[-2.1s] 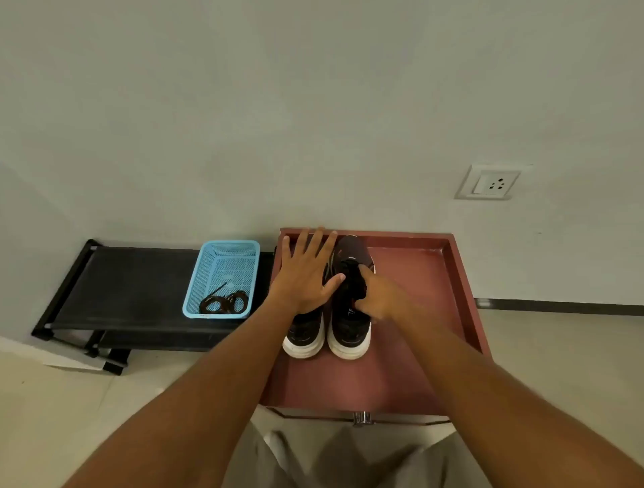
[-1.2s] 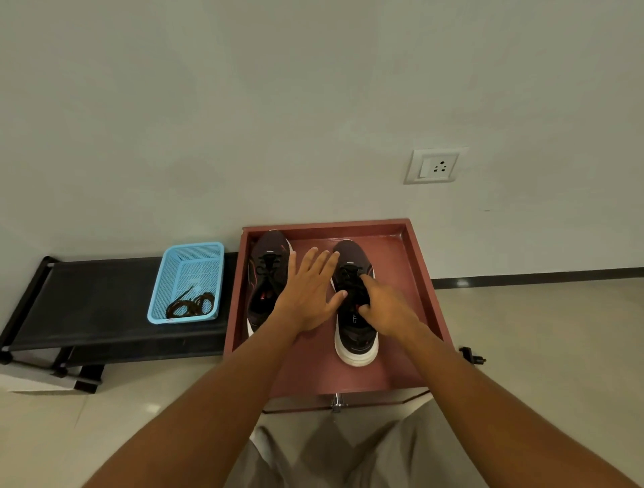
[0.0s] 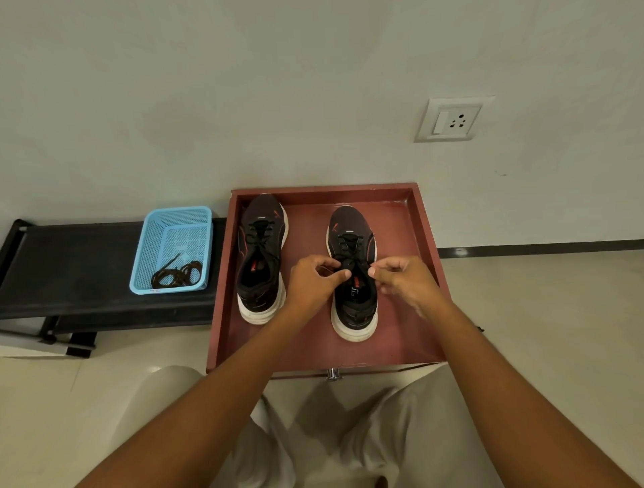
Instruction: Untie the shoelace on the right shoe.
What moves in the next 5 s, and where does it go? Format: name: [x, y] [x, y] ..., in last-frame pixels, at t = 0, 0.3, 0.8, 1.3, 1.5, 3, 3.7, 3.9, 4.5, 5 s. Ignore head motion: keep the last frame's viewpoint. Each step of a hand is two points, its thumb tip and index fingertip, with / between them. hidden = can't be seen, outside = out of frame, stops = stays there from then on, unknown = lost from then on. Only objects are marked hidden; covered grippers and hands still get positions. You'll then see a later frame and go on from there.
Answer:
black shoelace: [353, 253] [355, 251] [352, 248] [359, 245] [370, 239] [340, 241] [344, 242] [346, 243] stops
left hand: [347, 273]/[339, 268] [347, 273]/[339, 267] [346, 272]/[338, 266] [347, 273]/[339, 268] [348, 272]/[340, 267] [311, 224]/[314, 223] [327, 257]/[330, 255] [338, 259]/[342, 260] [358, 255]/[350, 260] [325, 246]/[322, 247]
right hand: [370, 271]/[369, 270] [375, 266]/[374, 263] [352, 245]/[363, 254] [377, 227]/[379, 231] [404, 203]/[407, 209] [361, 276]/[362, 265] [344, 246]/[350, 251] [350, 260]/[351, 255] [368, 256]/[367, 245] [389, 255]/[388, 243]

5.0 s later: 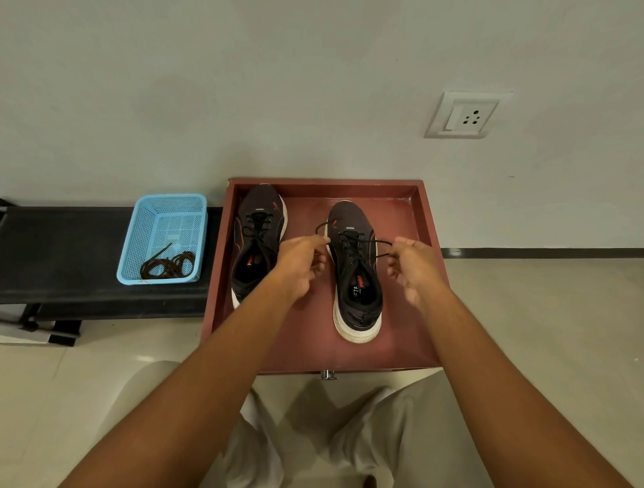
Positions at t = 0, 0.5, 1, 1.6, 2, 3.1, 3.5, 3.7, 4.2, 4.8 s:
black shoelace: [353, 241] [352, 248] [353, 243] [353, 243] [353, 243] [344, 242] [360, 241] [355, 240] [345, 240] [372, 242]
left hand: [326, 243]/[323, 243] [320, 258]/[315, 255] [356, 276]/[346, 269] [331, 273]/[325, 275] [337, 268]/[330, 267] [330, 267]/[332, 271] stops
right hand: [392, 255]/[392, 243] [392, 256]/[403, 247] [363, 274]/[372, 261] [385, 266]/[389, 268] [374, 268]/[384, 266] [341, 259]/[341, 256] [379, 236]/[378, 238] [371, 250]/[373, 233] [344, 255]/[344, 255] [397, 222]/[397, 219]

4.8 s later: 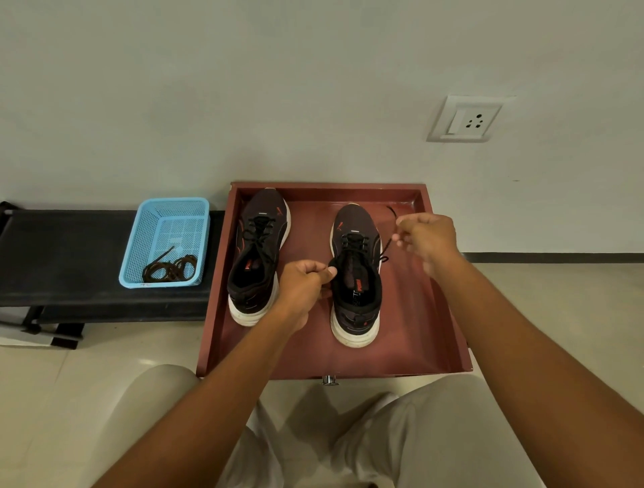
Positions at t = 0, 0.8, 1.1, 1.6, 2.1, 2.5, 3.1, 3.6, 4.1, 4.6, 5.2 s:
black shoelace: [374, 246] [368, 244] [366, 244] [365, 244] [347, 240] [364, 243] [375, 250] [359, 242] [340, 235] [353, 242] [353, 242]
left hand: [333, 270]/[334, 276] [356, 251]/[364, 243] [357, 244]/[361, 243] [354, 246]/[358, 247] [319, 225]/[321, 232] [351, 245]/[366, 236] [366, 243]/[373, 247] [341, 233]/[348, 237] [313, 222]/[319, 222] [319, 226]/[315, 220] [330, 268]/[320, 277]
right hand: [399, 226]/[400, 223] [375, 276]/[377, 276] [377, 275]/[380, 276] [376, 275]/[379, 276] [376, 274]/[379, 277] [376, 274]/[379, 277] [374, 274]/[378, 276] [373, 273]/[377, 271] [376, 275]/[375, 269] [373, 275]/[377, 273] [383, 268]/[385, 280]

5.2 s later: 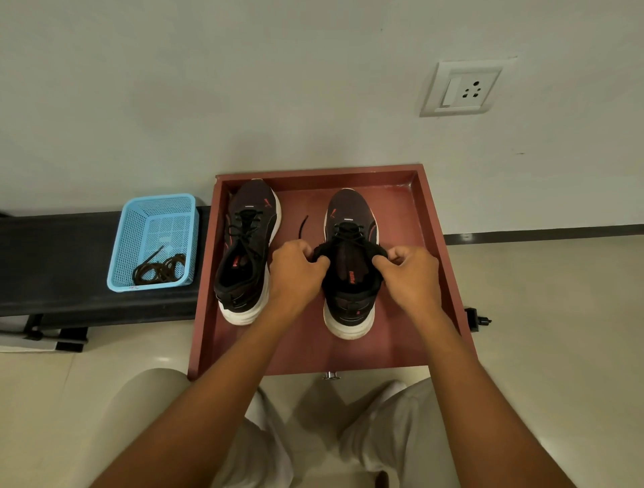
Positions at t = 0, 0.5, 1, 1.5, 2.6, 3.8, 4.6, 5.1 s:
black shoelace: [346, 231] [346, 231] [362, 236] [355, 231] [359, 229] [340, 225] [331, 230] [343, 227]
left hand: [321, 260]/[311, 271] [323, 259]/[316, 261] [359, 246]/[361, 238] [347, 239]/[344, 237] [350, 235]/[347, 233] [334, 251]/[322, 251] [321, 252]/[325, 255] [322, 252]/[325, 255]
right hand: [378, 257]/[380, 271] [377, 260]/[383, 275] [375, 260]/[377, 271] [376, 261]/[376, 269] [375, 260]/[376, 269] [367, 258]/[372, 249] [339, 240]/[338, 243] [364, 232]/[364, 215]

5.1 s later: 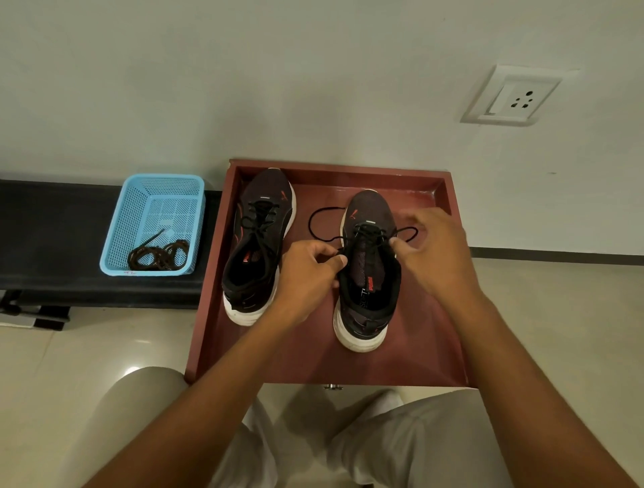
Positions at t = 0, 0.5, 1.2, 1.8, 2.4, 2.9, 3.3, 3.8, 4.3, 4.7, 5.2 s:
black shoelace: [367, 232] [359, 233] [377, 231] [364, 228] [379, 233] [391, 232] [355, 231] [387, 237] [354, 227] [383, 236] [335, 226]
left hand: [341, 257]/[345, 260] [340, 258]/[343, 260] [339, 258]/[342, 261] [348, 259]/[344, 258] [373, 246]/[371, 232] [378, 241]/[377, 242] [329, 224]/[331, 215] [380, 243]/[378, 239] [345, 224]/[345, 213] [375, 243]/[376, 243] [303, 194]/[306, 198]
right hand: [391, 240]/[393, 221] [370, 248]/[370, 250] [425, 235]/[419, 236] [384, 248]/[386, 250] [392, 254]/[389, 254] stops

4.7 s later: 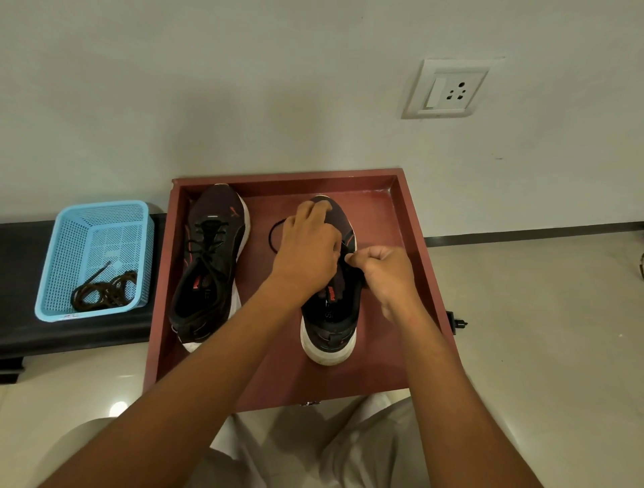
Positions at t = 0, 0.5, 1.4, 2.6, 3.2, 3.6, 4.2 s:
black shoelace: [340, 242] [289, 238] [304, 244] [303, 243] [327, 240] [330, 240] [319, 238]
left hand: [331, 251]/[333, 250] [250, 209]/[254, 213] [300, 267]/[307, 269] [300, 266]/[306, 259] [300, 265]/[304, 259] [300, 267]/[305, 267] [306, 267]/[306, 267]
right hand: [347, 258]/[346, 262] [346, 258]/[346, 263] [315, 251]/[314, 244] [311, 253]/[312, 248] [367, 237]/[363, 242] [383, 233]/[377, 237] [350, 235]/[361, 228]

